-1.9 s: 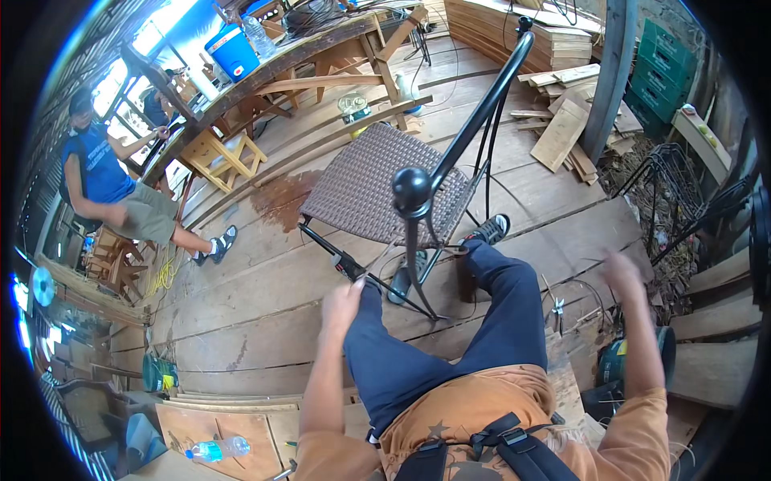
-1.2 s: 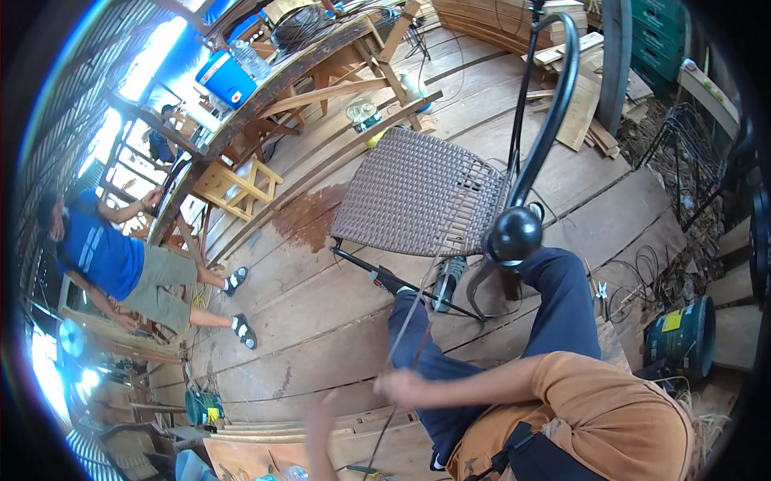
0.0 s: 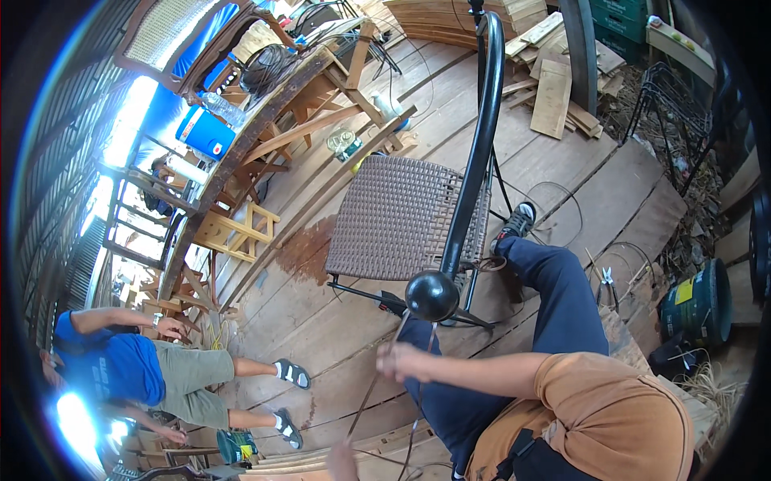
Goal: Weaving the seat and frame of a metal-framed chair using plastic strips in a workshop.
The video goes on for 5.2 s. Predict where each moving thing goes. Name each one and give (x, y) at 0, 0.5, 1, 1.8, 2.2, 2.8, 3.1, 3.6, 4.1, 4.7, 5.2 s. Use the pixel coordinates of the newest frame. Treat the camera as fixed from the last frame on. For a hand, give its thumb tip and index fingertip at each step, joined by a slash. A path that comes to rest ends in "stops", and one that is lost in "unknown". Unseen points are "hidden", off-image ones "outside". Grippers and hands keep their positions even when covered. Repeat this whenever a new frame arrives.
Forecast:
metal-framed chair with woven brown seat: (407, 219) (407, 219) (407, 219) (407, 219) (407, 219) (407, 219) (407, 219) (407, 219) (407, 219) (405, 239) (405, 242)
long brown plastic weaving strip: (378, 375) (416, 350) (393, 397) (412, 354) (406, 411) (421, 390) (446, 342) (455, 312) (475, 305) (468, 294) (434, 338)
left hand: (348, 445)/(347, 440) (407, 351)/(411, 364) (346, 475)/outside outside (389, 413)/(384, 409) (455, 259)/(459, 252) (446, 292)/(458, 304) (440, 335)/(438, 323) (445, 289)/(451, 289) (450, 282)/(441, 275) (471, 284)/(463, 276)
right hand: (378, 364)/(377, 360) (393, 453)/(398, 458) (409, 312)/(400, 319) (419, 298)/(410, 305) (439, 474)/(444, 470) (505, 297)/(504, 298) (479, 278)/(479, 276) (481, 253)/(470, 255) (480, 291)/(484, 289) (483, 261)/(477, 257) (472, 299)/(472, 299)

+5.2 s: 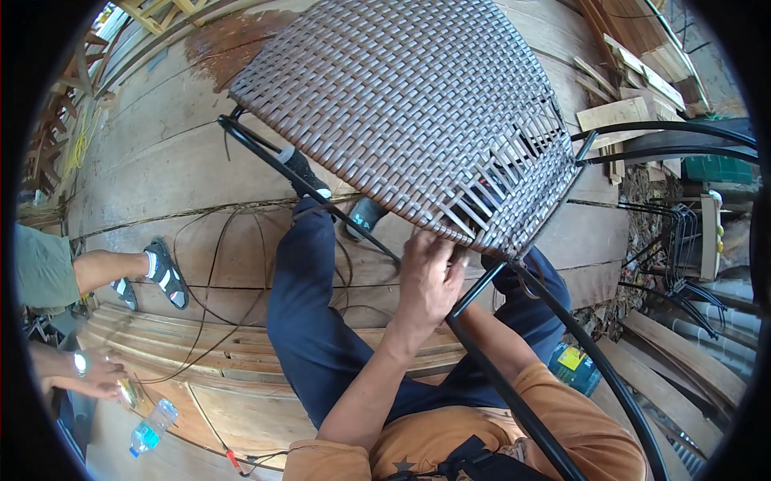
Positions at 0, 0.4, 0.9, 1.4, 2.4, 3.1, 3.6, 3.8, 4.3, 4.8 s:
metal-framed chair with woven brown seat: (416, 120) (414, 119) (441, 109) stops
long brown plastic weaving strip: (349, 274) (343, 211) (438, 229) (293, 431) outside (327, 477) (191, 462) (243, 417) (231, 391) (377, 341)
yellow-handled pliers: (301, 441) (301, 441) (301, 441) (301, 441) (301, 441) (301, 441) (301, 441) (301, 441) (301, 441) (508, 365)
left hand: (465, 259)/(463, 238) (473, 255)/(470, 231) (396, 257)/(407, 258) outside outside/(268, 471) outside outside (285, 426)/(278, 424) (266, 415)/(260, 409) (325, 399)/(327, 387)
right hand: (417, 237)/(415, 235) (418, 239)/(416, 235) (461, 246)/(457, 252) (452, 337)/(458, 323) outside/(309, 477) (341, 465)/(343, 454) (332, 373)/(324, 361) (293, 416)/(274, 403) (326, 443)/(314, 419) (505, 416)/(513, 382)

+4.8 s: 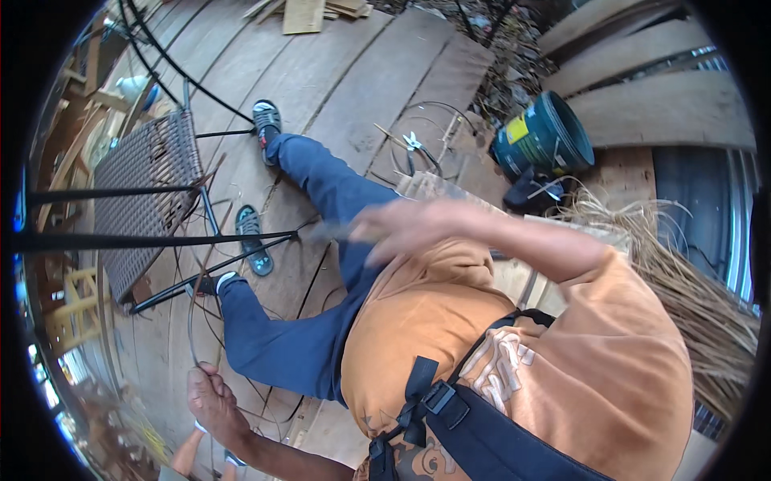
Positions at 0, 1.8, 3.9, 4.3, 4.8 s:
long brown plastic weaving strip: (193, 325) (282, 436) (207, 379) (226, 394) (195, 424)
left hand: (195, 371)/(210, 368) outside (252, 412)/(262, 406) (313, 466)/(319, 474) (178, 263)/(157, 256)
right hand: (377, 265)/(364, 233) (261, 398)/(257, 394) (301, 423)/(302, 422) (196, 303)/(195, 308) (231, 71)/(225, 85)

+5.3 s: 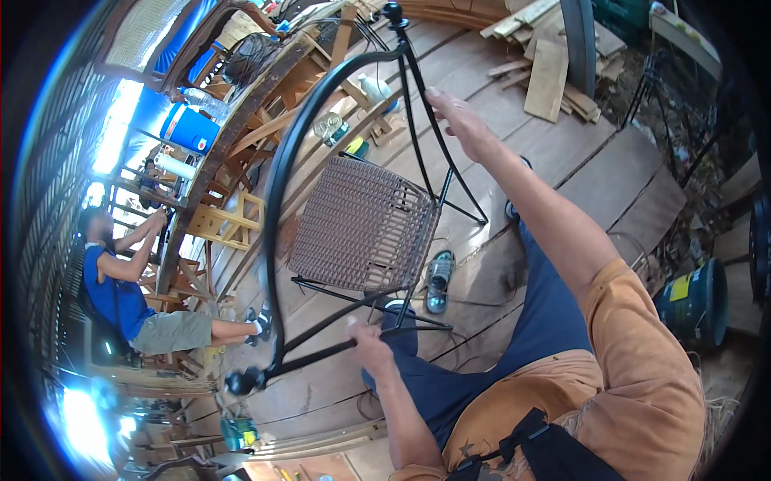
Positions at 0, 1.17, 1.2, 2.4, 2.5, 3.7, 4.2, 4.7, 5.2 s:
metal-framed chair with woven brown seat: (364, 226) (376, 256) (374, 258) (369, 260) (369, 259) (368, 272) (375, 284) (378, 272) (366, 269)
left hand: (355, 320)/(367, 332) (258, 329)/(261, 331) (258, 329)/(261, 331) (254, 326)/(261, 330) (253, 327)/(262, 330) (250, 332)/(257, 334) (250, 342)/(256, 342) (277, 362)/(280, 363) (395, 391)/(407, 371)
right hand: (431, 93)/(428, 97) (411, 321)/(399, 302) (410, 322)/(397, 302) (407, 320)/(395, 307) (403, 317)/(397, 310) (413, 320)/(410, 319) (435, 320)/(423, 323) (435, 318)/(428, 313) (444, 244)/(450, 259)

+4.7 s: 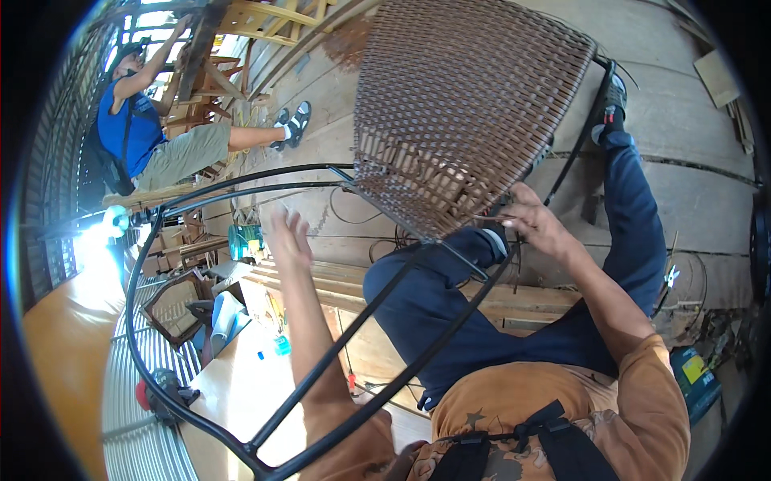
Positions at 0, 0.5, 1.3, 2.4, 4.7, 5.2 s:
metal-framed chair with woven brown seat: (458, 120) (451, 111) (459, 86) (466, 64) stops
long brown plastic weaving strip: (379, 247) (379, 247) (379, 247) (471, 129) (487, 146) (497, 141)
left hand: (282, 209)/(288, 206) (428, 352)/(454, 314) (240, 248)/(287, 249) (394, 273)/(396, 262) (494, 293)/(496, 294) (560, 455)/(577, 438)
right hand: (512, 226)/(506, 213) (564, 133)/(560, 155) (554, 187)/(552, 206) (395, 195)/(418, 194) (715, 359)/(694, 323) (467, 322)/(479, 310)

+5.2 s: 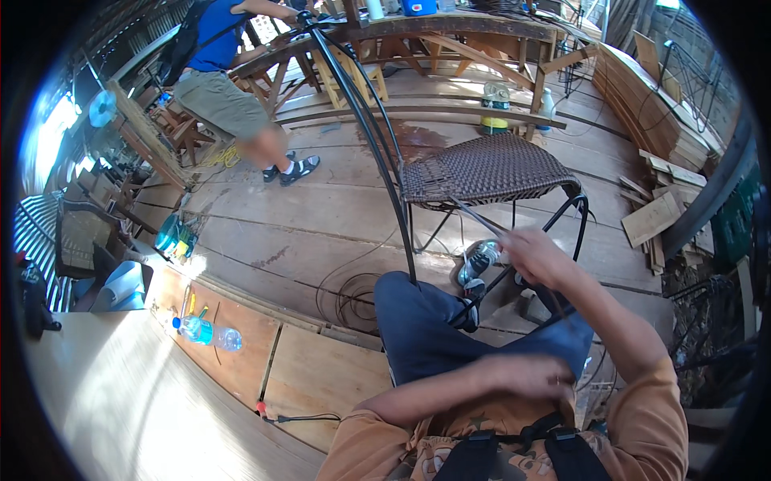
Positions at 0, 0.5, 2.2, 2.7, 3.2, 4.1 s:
long brown plastic weaving strip: (484, 221) (519, 302) (572, 266) (498, 223) (526, 241) (438, 214)
left hand: (566, 394)/(569, 388) (473, 215)/(484, 233) (485, 211)/(509, 214) (614, 454)/(611, 459) (562, 289)/(561, 297) (446, 210)/(441, 207)
right hand: (506, 244)/(503, 253) (657, 349)/(659, 344) (624, 281)/(617, 264) (513, 260)/(512, 261) (702, 370)/(702, 369) (513, 217)/(501, 207)

